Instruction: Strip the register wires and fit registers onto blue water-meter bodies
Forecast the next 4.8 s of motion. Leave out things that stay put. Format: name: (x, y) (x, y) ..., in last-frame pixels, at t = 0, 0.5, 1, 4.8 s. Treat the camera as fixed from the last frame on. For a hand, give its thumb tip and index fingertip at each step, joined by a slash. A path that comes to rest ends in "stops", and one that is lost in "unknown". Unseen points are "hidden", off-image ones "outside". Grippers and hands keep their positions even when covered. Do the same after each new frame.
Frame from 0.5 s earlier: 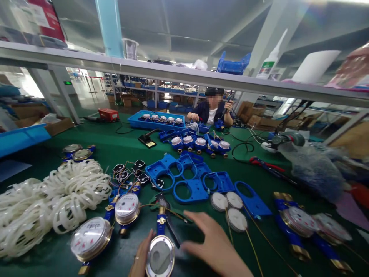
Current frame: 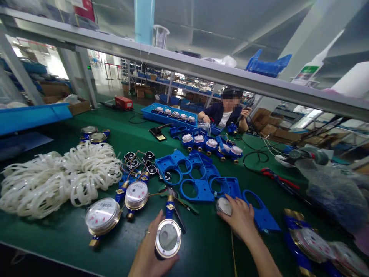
blue water-meter body: (168, 236) (172, 244) (170, 244) (160, 186)
round meter register with wire: (224, 205) (176, 236) (172, 237) (162, 179)
left hand: (168, 253)/(161, 214) (182, 262)/(172, 217) (173, 253)/(165, 221) (104, 143)/(104, 134)
right hand: (221, 212)/(225, 196) (187, 224)/(173, 224) (245, 211)/(234, 202) unknown

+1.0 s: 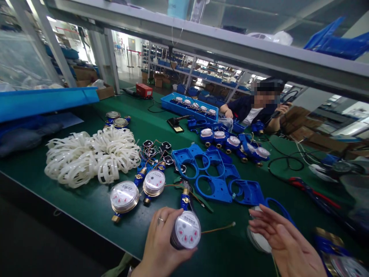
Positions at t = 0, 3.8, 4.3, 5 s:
blue water-meter body: (182, 233) (175, 177) stops
round meter register with wire: (187, 229) (178, 170) stops
blue water-meter body: (121, 123) (119, 120) (167, 139) (190, 240)
left hand: (186, 242)/(181, 212) (125, 128)/(125, 119) (165, 147)/(166, 131) (182, 249)/(191, 221)

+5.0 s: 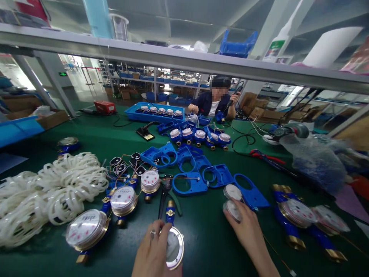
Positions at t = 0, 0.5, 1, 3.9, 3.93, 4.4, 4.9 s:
blue water-meter body: (172, 246) (173, 259) (172, 253) hidden hidden (214, 200) (214, 200)
round meter register with wire: (232, 210) (171, 254) (168, 247) hidden hidden (216, 193) (216, 193)
blue water-meter body: (68, 143) (68, 143) (68, 143) (77, 142) (78, 139) (141, 189) (146, 217)
left hand: (167, 259)/(169, 227) (177, 272)/(172, 229) (178, 255)/(164, 234) (85, 143)/(75, 138) (87, 142)/(77, 135) (128, 185)/(153, 177) unknown
right hand: (227, 210)/(230, 201) (180, 227)/(171, 228) (184, 256)/(177, 230) unknown

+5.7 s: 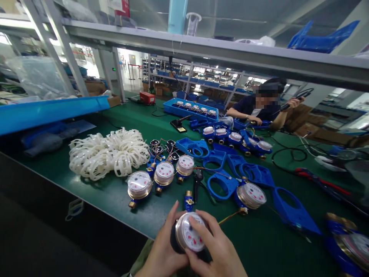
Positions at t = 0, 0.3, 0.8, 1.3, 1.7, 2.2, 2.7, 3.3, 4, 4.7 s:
bundle of white plastic rings: (108, 152) (108, 152) (108, 152) (119, 154) (113, 145) (109, 153) (122, 142) (120, 149) (122, 141) (131, 150)
blue water-meter body: (186, 233) (185, 232) (181, 223) hidden hidden hidden hidden hidden hidden hidden
round meter register with wire: (192, 232) (191, 230) (186, 221) hidden hidden hidden hidden hidden hidden hidden
left hand: (193, 255)/(178, 203) (194, 256)/(177, 203) (191, 233)/(180, 197) (103, 172)/(88, 153) (77, 146)/(74, 145) (80, 135)/(89, 137) (109, 141)/(106, 140) (117, 136)/(120, 131) (105, 127)/(112, 121) (124, 124)/(127, 118)
right hand: (197, 245)/(190, 220) (195, 245)/(188, 219) (169, 229)/(168, 192) (160, 198)/(153, 175) (147, 152)/(145, 143) (122, 160)/(123, 154) (130, 127)/(136, 138) (122, 141)/(121, 133) (107, 92)/(111, 102) (118, 92)/(123, 103)

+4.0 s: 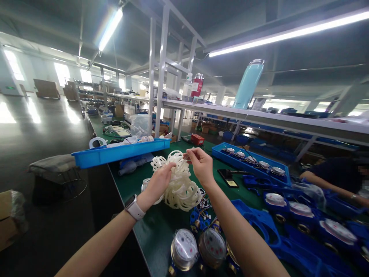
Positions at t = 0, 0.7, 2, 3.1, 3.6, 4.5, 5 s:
bundle of white plastic rings: (176, 183) (182, 195) (180, 197) (180, 199) (182, 198) (180, 197) (182, 199)
left hand: (171, 173)/(177, 167) (185, 173)/(188, 167) (182, 178)/(183, 178) (180, 180)/(180, 181) (177, 190)/(177, 182) (177, 176)/(181, 174) (178, 184)/(176, 187)
right hand: (185, 153)/(183, 157) (194, 156)/(192, 161) (209, 165)/(207, 171) (187, 188)/(188, 187) (185, 181)/(186, 186) (185, 176)/(187, 181) (185, 180)/(184, 183)

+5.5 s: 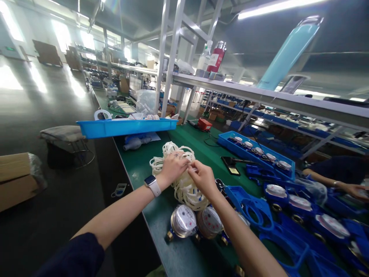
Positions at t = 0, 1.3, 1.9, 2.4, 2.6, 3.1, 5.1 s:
bundle of white plastic rings: (180, 177) (180, 178) (179, 171) (177, 168) (183, 151) (183, 151) (180, 160)
left hand: (187, 164)/(187, 162) (180, 160)/(181, 160) (170, 144)/(168, 146) (174, 120)/(174, 128) (184, 103)/(184, 112) (162, 158)/(161, 160) (170, 194)/(172, 194)
right hand: (188, 170)/(189, 172) (182, 160)/(185, 165) (198, 151)/(198, 159) (215, 131)/(206, 138) (218, 116)/(207, 124) (177, 174)/(178, 174) unknown

